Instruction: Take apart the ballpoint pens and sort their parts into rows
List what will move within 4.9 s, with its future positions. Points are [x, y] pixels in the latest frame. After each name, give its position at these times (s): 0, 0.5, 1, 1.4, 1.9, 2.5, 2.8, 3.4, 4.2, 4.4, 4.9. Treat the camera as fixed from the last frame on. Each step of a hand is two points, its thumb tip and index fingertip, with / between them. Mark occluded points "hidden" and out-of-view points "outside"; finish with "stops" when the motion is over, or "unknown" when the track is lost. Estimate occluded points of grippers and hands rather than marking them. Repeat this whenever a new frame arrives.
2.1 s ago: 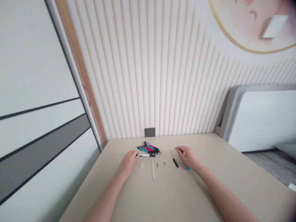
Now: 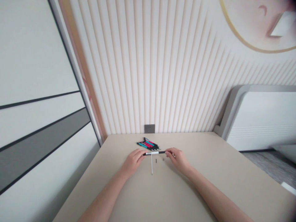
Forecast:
black pen grip section: [162, 152] [157, 149] [158, 149] [158, 150] [162, 155] [163, 154] [162, 154] [163, 154] [162, 152] [162, 152] [164, 159]
left hand: [145, 157]/[148, 153] [141, 152]/[144, 150] [142, 152]/[146, 150] [142, 152]/[146, 151] [144, 155]/[147, 153] [146, 156]/[148, 155] [145, 156]/[147, 154] [144, 156]/[148, 153] [143, 154]/[147, 152] [143, 154]/[146, 152] [146, 158]/[150, 156]
right hand: [166, 152]/[165, 154] [169, 152]/[166, 152] [168, 158]/[163, 151] [167, 159]/[163, 152] [168, 154]/[164, 151] [164, 157]/[164, 154] [166, 156]/[165, 154] [165, 157]/[164, 155] [167, 154]/[166, 153] [167, 155]/[165, 153] [163, 160]/[159, 159]

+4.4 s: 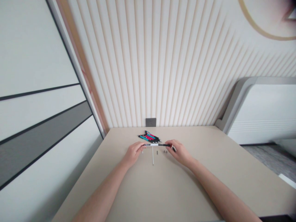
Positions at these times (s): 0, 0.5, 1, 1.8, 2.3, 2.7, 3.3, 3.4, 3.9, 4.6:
black pen grip section: [163, 145] [165, 151] [164, 148] [168, 149] [169, 150] [171, 149] [171, 149] [171, 149] [170, 149] [168, 158]
white ink refill: hidden hidden hidden hidden [161, 148] [161, 146] [160, 145] [161, 145] [161, 147] [160, 160]
left hand: [144, 147]/[148, 145] [147, 150]/[151, 148] [146, 148]/[149, 146] [147, 149]/[150, 149] [146, 148]/[149, 146] [143, 146]/[145, 146] [143, 146]/[144, 147] [143, 145]/[144, 147] [144, 146]/[145, 148] [145, 149]/[147, 151]
right hand: [168, 148]/[165, 145] [164, 152]/[159, 151] [165, 150]/[161, 149] [166, 150]/[163, 150] [166, 150]/[163, 149] [167, 149]/[164, 149] [166, 149]/[164, 149] [167, 148]/[163, 148] [167, 149]/[164, 150] [166, 159]/[166, 162]

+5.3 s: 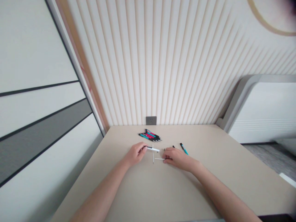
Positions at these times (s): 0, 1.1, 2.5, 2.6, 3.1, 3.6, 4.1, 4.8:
white pen barrel with black clip: [153, 149] [154, 150] [141, 139] [141, 140] [142, 141] [146, 143] [151, 143] [182, 139]
left hand: [147, 148]/[148, 150] [147, 148]/[148, 145] [138, 139]/[138, 138] [139, 140]/[139, 138] [140, 141]/[140, 140] [145, 143]/[146, 142] [146, 151]/[147, 147] [146, 152]/[147, 150]
right hand: [165, 162]/[165, 162] [159, 157]/[153, 153] [147, 150]/[146, 150] [146, 150]/[145, 151] [147, 150]/[145, 150] [151, 146]/[148, 143] [154, 144]/[152, 142] [183, 141]/[183, 137]

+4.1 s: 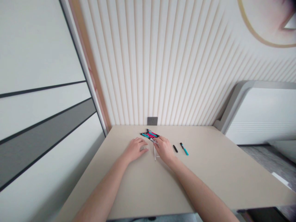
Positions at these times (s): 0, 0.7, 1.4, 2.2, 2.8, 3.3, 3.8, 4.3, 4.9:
white pen barrel with black clip: [154, 141] [182, 138] [187, 146] stops
black pen grip section: [171, 157] [171, 157] [171, 157] [171, 156] [168, 154] [170, 152] [171, 152] [172, 148] [172, 149]
white ink refill: [161, 156] [161, 156] [161, 156] [162, 156] [161, 152] [159, 148] [158, 147] [149, 140] [149, 140]
left hand: [148, 149]/[148, 146] [148, 150]/[148, 149] [147, 149]/[147, 149] [151, 150]/[152, 150] [156, 153]/[156, 153] [151, 146]/[151, 148] [149, 144]/[149, 147] [142, 139]/[141, 145] [143, 139]/[144, 140]
right hand: [155, 143]/[153, 141] [183, 140]/[182, 137] [188, 148]/[187, 146] [170, 158]/[168, 157] [169, 156]/[164, 153] [170, 154]/[165, 152] [171, 154]/[166, 152] [173, 148]/[169, 146] [172, 150]/[168, 148]

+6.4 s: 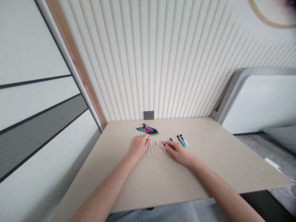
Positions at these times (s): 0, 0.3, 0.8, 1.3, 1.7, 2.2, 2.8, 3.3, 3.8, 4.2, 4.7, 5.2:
black pen grip section: [166, 146] [167, 146] [166, 146] [166, 147] [162, 148] [156, 143] [156, 143] [156, 142] [155, 141] [155, 142] [157, 139] [164, 134]
left hand: [150, 140]/[151, 138] [149, 152]/[150, 149] [152, 156]/[153, 151] [153, 157]/[153, 152] [154, 150]/[155, 146] [150, 143]/[151, 143] [151, 145]/[152, 144] [150, 145]/[151, 145] [152, 144]/[154, 142] [153, 145]/[154, 143] [150, 141]/[151, 140] [150, 141]/[151, 141]
right hand: [166, 147]/[163, 146] [166, 148]/[163, 146] [166, 148]/[162, 147] [166, 149]/[162, 147] [162, 150]/[158, 144] [157, 146]/[153, 141] [158, 146]/[156, 143] [159, 144]/[157, 142] [160, 142]/[157, 141] [160, 143]/[157, 141] [161, 141]/[159, 139] [168, 137]/[165, 136]

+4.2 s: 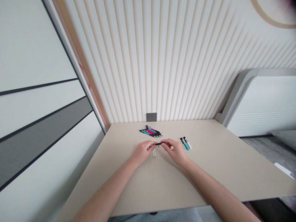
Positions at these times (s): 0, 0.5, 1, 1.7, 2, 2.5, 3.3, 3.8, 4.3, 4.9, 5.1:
black pen grip section: [159, 144] [160, 141] [167, 136] [176, 143] stops
small metal pen spring: hidden [154, 141] [154, 141] [154, 143] [155, 142] [155, 144] [160, 145] stops
left hand: [156, 146]/[157, 145] [154, 143]/[154, 142] [153, 143]/[154, 143] [152, 144]/[152, 147] [153, 145]/[152, 148] [154, 146]/[153, 149] [149, 142]/[149, 144] [140, 138]/[141, 140] [140, 134]/[143, 133] [139, 135]/[142, 134] [140, 136]/[142, 136]
right hand: [163, 145]/[161, 143] [164, 143]/[162, 140] [171, 139]/[168, 138] [180, 145]/[180, 147] [179, 144]/[179, 147] [172, 141]/[170, 141] [163, 147]/[159, 145] [163, 147]/[160, 146] [162, 148]/[160, 149] [164, 146]/[161, 147] [165, 145]/[161, 145]

